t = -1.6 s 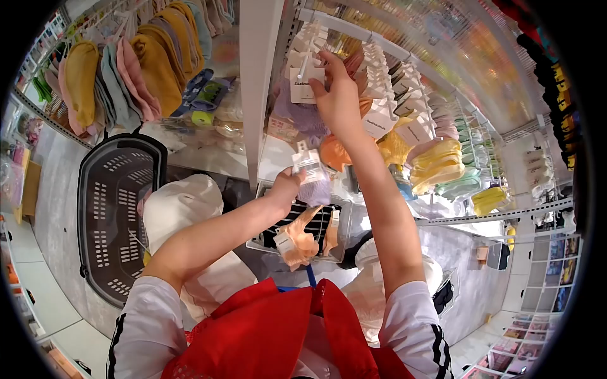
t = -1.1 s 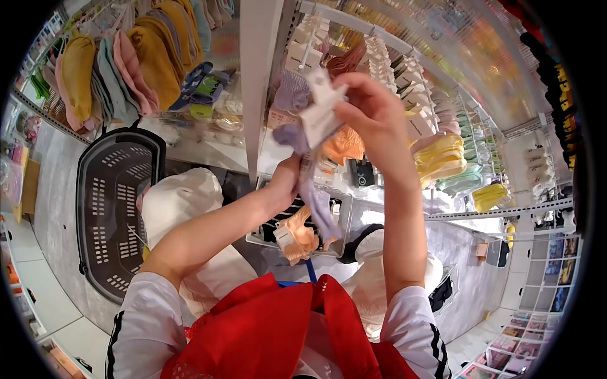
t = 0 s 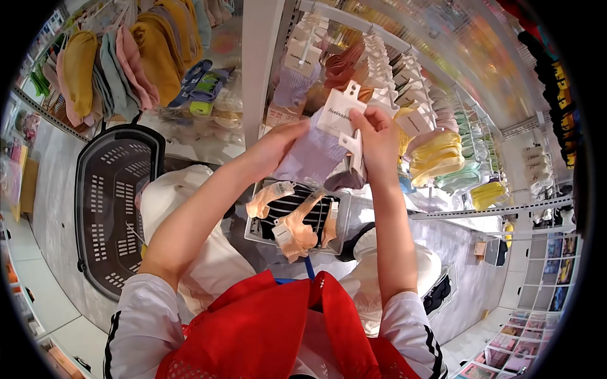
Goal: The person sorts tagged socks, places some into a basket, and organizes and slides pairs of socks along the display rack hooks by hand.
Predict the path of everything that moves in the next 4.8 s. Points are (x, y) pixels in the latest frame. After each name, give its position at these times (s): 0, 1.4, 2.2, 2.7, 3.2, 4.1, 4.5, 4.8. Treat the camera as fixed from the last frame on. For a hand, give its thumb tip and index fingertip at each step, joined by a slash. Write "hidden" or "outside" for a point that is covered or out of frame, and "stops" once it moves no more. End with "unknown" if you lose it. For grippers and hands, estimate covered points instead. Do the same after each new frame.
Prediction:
lavender sock pair with white tag: (321, 140) (298, 119) (286, 86) (286, 74) (286, 74) (286, 74) hidden hidden
lavender sock pair with white tag: (348, 169) (320, 126) (307, 135) (318, 91) (311, 142) (301, 133) (292, 97) (295, 74)
left hand: (307, 119)/(322, 123) (284, 110)/(289, 101) (288, 110)/(289, 104) (316, 130)/(292, 101) (312, 130)/(311, 112) (291, 126)/(295, 112) (290, 115)/(271, 94) (277, 61)/(264, 52)
right hand: (352, 113)/(352, 116) (313, 67)/(315, 68) (311, 66)/(312, 67) (339, 41)/(341, 41) (310, 96)/(315, 90) (307, 72)/(302, 77) (310, 52)/(306, 60) (306, 70)/(337, 57)

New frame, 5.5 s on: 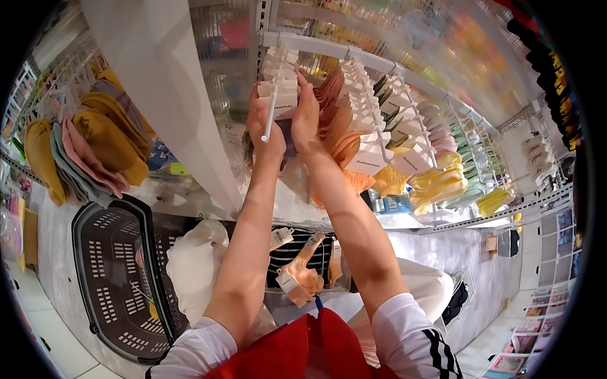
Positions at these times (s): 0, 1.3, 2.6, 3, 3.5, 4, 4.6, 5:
peach sock pair with white tag: hidden hidden (343, 252) (330, 252) (337, 247) (302, 195) (266, 176) (280, 189)
left hand: (257, 99)/(263, 86) (313, 266)/(312, 258) (318, 262)/(320, 246) (313, 284)/(313, 269) (324, 282)/(322, 268) (311, 259)/(313, 250) (311, 268)/(319, 254) (309, 266)/(321, 250)
right hand: (310, 82)/(293, 72) (400, 275)/(413, 257) (356, 243)/(358, 229) (343, 253)/(344, 238) (371, 238)/(364, 236) (309, 168)/(308, 165) (272, 140)/(275, 133) (283, 142)/(284, 133)

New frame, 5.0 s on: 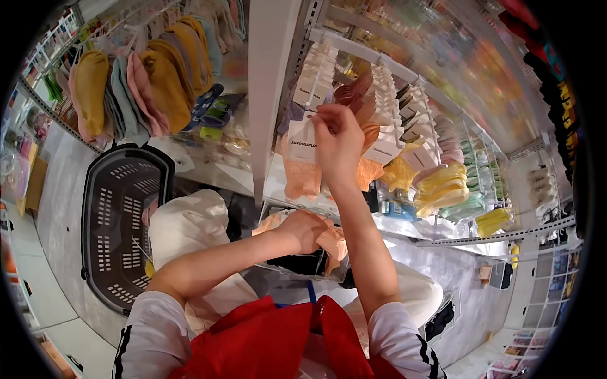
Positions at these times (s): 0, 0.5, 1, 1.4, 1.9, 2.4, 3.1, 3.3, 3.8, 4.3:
peach sock pair with white tag: (303, 163) (293, 150) (290, 124) stops
peach sock pair with white tag: hidden hidden hidden hidden (362, 222) (374, 212) (355, 229) (356, 230) (339, 231) (331, 231)
peach sock pair with white tag: hidden hidden hidden hidden (337, 196) (336, 209) (339, 206) (342, 208) (325, 196) (322, 195)
left hand: (315, 238)/(328, 226) (317, 243)/(328, 231) (331, 242)/(330, 227) (341, 229)/(344, 221) (340, 190)/(350, 201) (347, 211)/(352, 208) (349, 222)/(345, 213) (350, 226)/(347, 217) (334, 213)/(330, 207) (332, 213)/(330, 206)
right hand: (316, 118)/(319, 110) (314, 102)/(314, 97) (386, 186)/(385, 178) (358, 226)/(353, 221) (380, 209)/(374, 200) (385, 213)/(398, 196) (361, 224)/(369, 214) (361, 225)/(365, 218) (374, 219)/(359, 221) (371, 210)/(354, 212)

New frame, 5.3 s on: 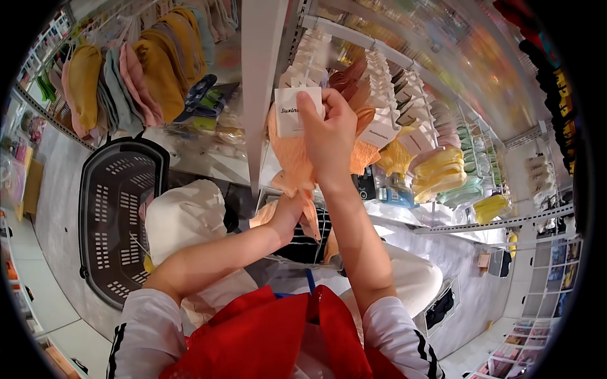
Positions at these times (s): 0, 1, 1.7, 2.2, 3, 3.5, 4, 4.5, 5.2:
peach sock pair with white tag: (297, 142) (290, 112) (291, 108) (291, 108) (291, 108) (291, 108) hidden hidden hidden
peach sock pair with white tag: (305, 204) (306, 192) (305, 195) (347, 217) (338, 210) (313, 132) (300, 125) (301, 96) (290, 107)
peach sock pair with white tag: (264, 214) (264, 214) (264, 214) (264, 214) (264, 214) (264, 214) (264, 214) (264, 214) (279, 220)
left hand: (307, 186)/(312, 193) (320, 196)/(318, 209) (315, 199)/(314, 202) (330, 237)/(329, 223) (339, 204)/(336, 194) (313, 158)/(319, 123) (301, 152)/(304, 116) (309, 144)/(295, 106) (297, 205)/(296, 195)
right hand: (302, 96)/(304, 100) (291, 101)/(290, 95) (298, 144)/(296, 150) (372, 203)/(369, 191) (358, 210)/(355, 199) (321, 140)/(328, 102) (305, 131)/(311, 91) (305, 105)/(318, 71) (337, 229)/(340, 219)

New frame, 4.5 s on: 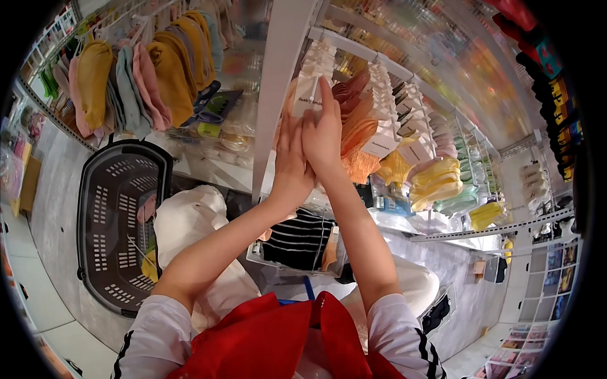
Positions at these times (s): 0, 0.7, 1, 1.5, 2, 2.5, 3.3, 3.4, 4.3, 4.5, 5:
peach sock pair with white tag: (307, 106) (295, 117) (295, 117) (295, 117) (295, 117) (295, 117) (295, 117) (295, 117) (295, 117) hidden hidden
peach sock pair with white tag: (330, 250) (331, 249) (327, 249) (339, 231) (358, 228) (345, 221) (343, 214) (343, 208) (309, 158) (308, 153) (298, 123)
peach sock pair with white tag: (266, 234) (282, 227) (281, 217) (288, 214) (334, 219) (322, 194) (304, 176) (306, 177) hidden hidden (315, 205)
left hand: (314, 153)/(302, 116) (297, 212)/(297, 203) (285, 229)/(281, 212) (290, 207)/(288, 205) (342, 208)/(336, 204) (329, 180)/(328, 171) (310, 159)/(317, 156) (315, 167)/(317, 157) (329, 188)/(330, 194) (328, 198)/(324, 202) (330, 167)/(339, 180)
right hand: (311, 115)/(325, 83) (336, 236)/(339, 226) (326, 241)/(338, 239) (337, 227)/(343, 222) (360, 222)/(357, 207) (342, 211)/(339, 208) (347, 207)/(355, 187) (345, 204)/(360, 172) (310, 143)/(315, 104) (314, 125)/(320, 91) (349, 174)/(349, 156)

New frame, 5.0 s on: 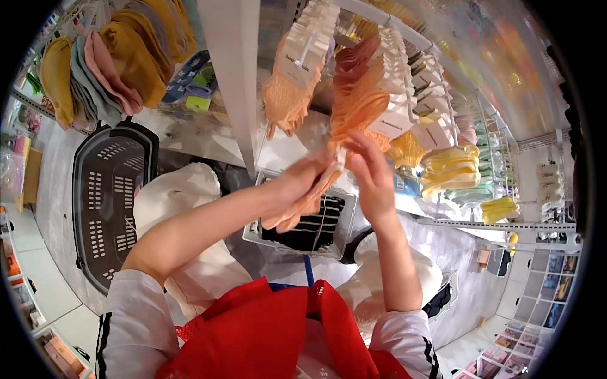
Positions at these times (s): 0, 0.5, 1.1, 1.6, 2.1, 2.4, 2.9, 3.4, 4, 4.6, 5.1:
peach sock pair with white tag: (308, 194) (348, 165) (326, 152) (307, 143) (294, 138) (294, 122) (289, 101) (287, 101) (287, 101) (287, 101) hidden
left hand: (328, 148)/(339, 163) (340, 135)/(340, 123) (347, 193)/(353, 137) (311, 151)/(323, 129) (301, 152)/(316, 147) (297, 133)/(305, 136) (276, 134)/(283, 136) (292, 161)/(295, 159) (336, 208)/(340, 202) (347, 216)/(355, 207) (434, 76)/(429, 74)
right hand: (351, 159)/(352, 135) (377, 147)/(372, 136) (331, 149)/(341, 150) (322, 77)/(314, 83) (305, 72)/(302, 83) (299, 71)/(302, 74) (280, 114)/(283, 109) (298, 168)/(298, 165) (368, 229)/(371, 229) (372, 231)/(377, 227) (473, 159)/(460, 164)

